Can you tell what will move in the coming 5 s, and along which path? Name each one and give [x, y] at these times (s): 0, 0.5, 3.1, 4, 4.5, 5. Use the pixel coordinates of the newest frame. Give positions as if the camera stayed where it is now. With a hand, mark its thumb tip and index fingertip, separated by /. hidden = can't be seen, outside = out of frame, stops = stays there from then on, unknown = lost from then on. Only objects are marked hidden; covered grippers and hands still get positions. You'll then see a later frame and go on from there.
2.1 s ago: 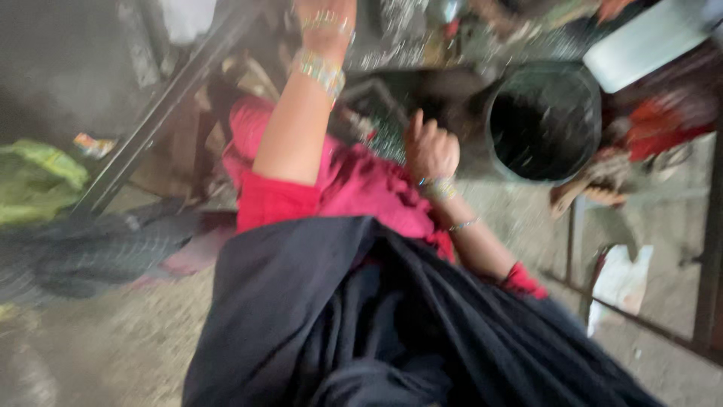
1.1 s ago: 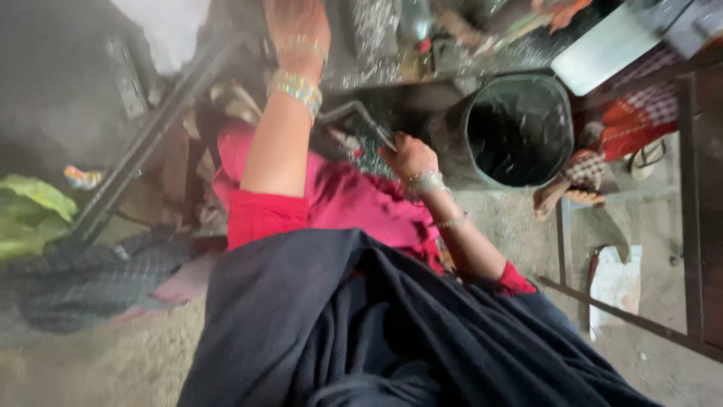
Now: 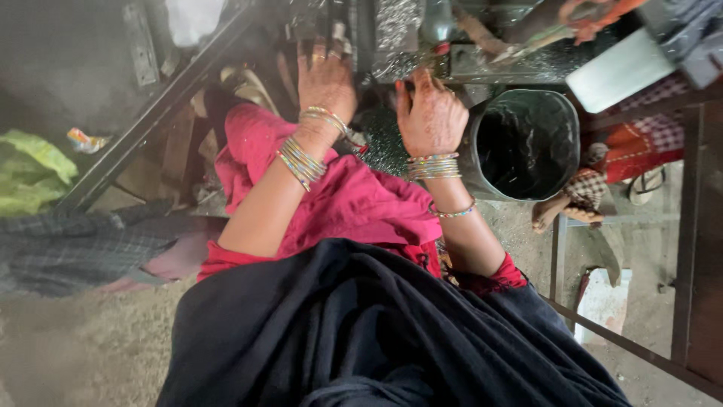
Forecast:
bent metal lever handle: [390, 88] [384, 117] [387, 79] [392, 74] [386, 119] [381, 109]
steel hinge with holes: [141, 47] [141, 47] hidden [352, 21] [348, 26] hidden
left hand: [345, 66]/[344, 42] [345, 47]/[342, 28] unknown
right hand: [399, 84]/[417, 84] [386, 137]/[408, 142] [418, 42]/[431, 32] [399, 56]/[421, 59] [388, 145]/[409, 146] [394, 121]/[404, 112]

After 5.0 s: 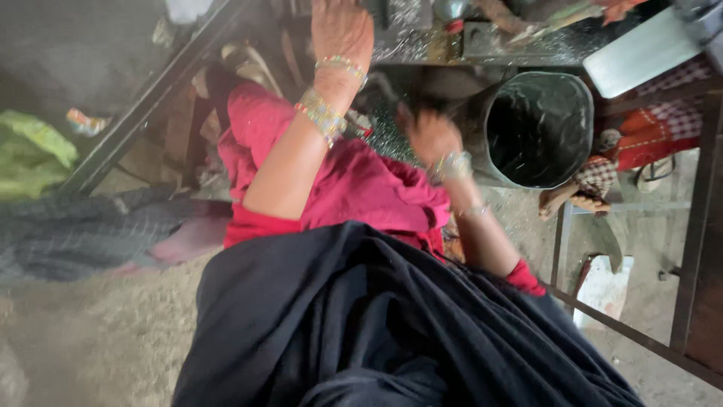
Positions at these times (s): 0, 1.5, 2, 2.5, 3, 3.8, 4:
bent metal lever handle: [389, 92] [381, 67] [378, 61] [392, 88] [388, 79] [391, 103] [388, 72]
left hand: [359, 17]/[354, 17] outside/[347, 5] unknown
right hand: [403, 104]/[413, 95] [397, 90]/[420, 95] [397, 84]/[420, 85] [394, 113]/[416, 105] [394, 111]/[413, 91] [397, 131]/[414, 123] [399, 87]/[420, 71]

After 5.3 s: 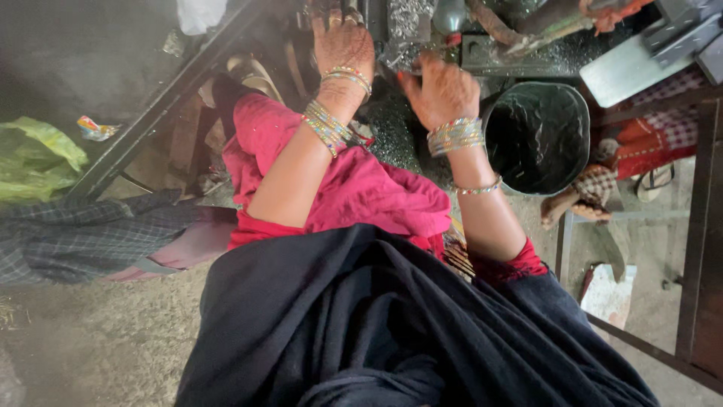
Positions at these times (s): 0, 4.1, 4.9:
bent metal lever handle: [393, 70] [438, 83] [425, 72]
right hand: [402, 84]/[424, 76] [489, 81]/[491, 86] [456, 66]/[462, 68]

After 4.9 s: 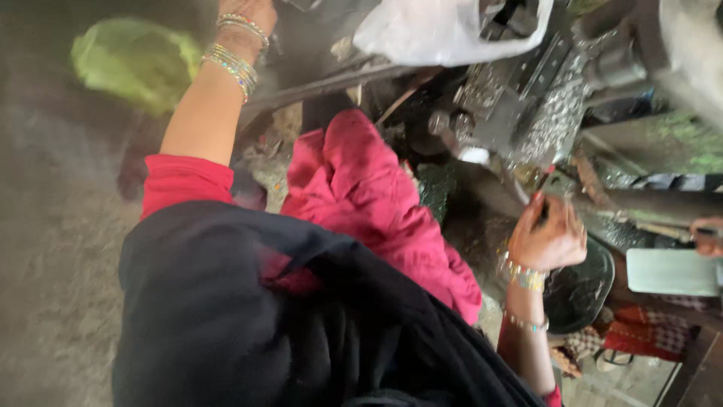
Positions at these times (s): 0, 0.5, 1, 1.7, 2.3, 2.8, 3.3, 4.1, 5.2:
bent metal lever handle: [508, 183] [507, 176] [504, 177] [500, 168] [458, 161] hidden hidden [491, 175] [487, 176]
steel hinge with holes: hidden hidden hidden [446, 131] [489, 188] [481, 207] [477, 150] [482, 134] hidden
right hand: [540, 198]/[542, 201] [540, 194]/[542, 201] [542, 201]/[538, 207] [497, 189]/[524, 168] [472, 220]/[506, 187] [479, 220]/[494, 196] [482, 213]/[516, 194] [486, 188]/[507, 179] [480, 190]/[504, 181]

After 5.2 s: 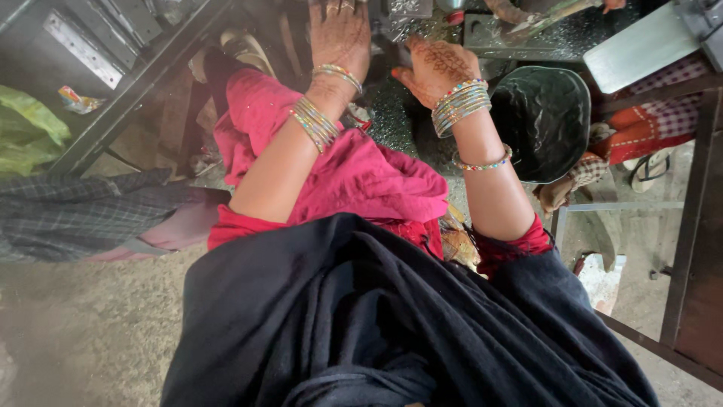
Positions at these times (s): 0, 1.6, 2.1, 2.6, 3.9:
bent metal lever handle: [395, 54] [398, 83] [399, 76] [390, 53] [393, 89]
right hand: [395, 71]/[415, 49] [403, 113]/[423, 93] [404, 108]/[427, 98] [409, 60]/[425, 42] [397, 122]/[418, 117]

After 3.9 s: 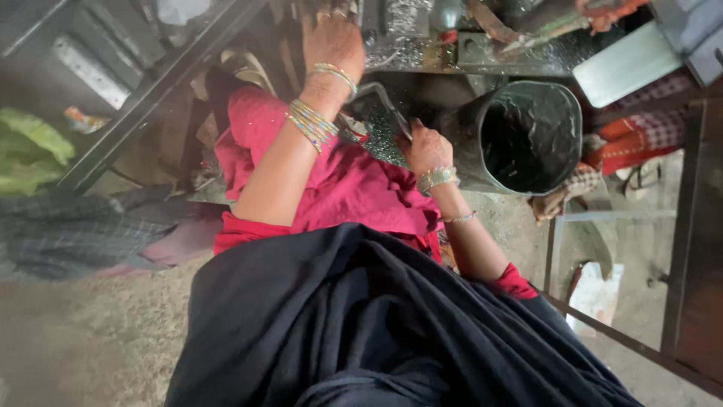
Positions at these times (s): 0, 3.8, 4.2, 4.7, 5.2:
bent metal lever handle: [390, 106] [389, 58] [386, 57] [382, 55] [383, 62]
steel hinge with holes: hidden hidden outside [66, 25] [356, 16]
right hand: [394, 138]/[414, 133] [410, 35]/[429, 35] [404, 36]/[426, 36] [395, 37]/[419, 37] [396, 52]/[418, 49]

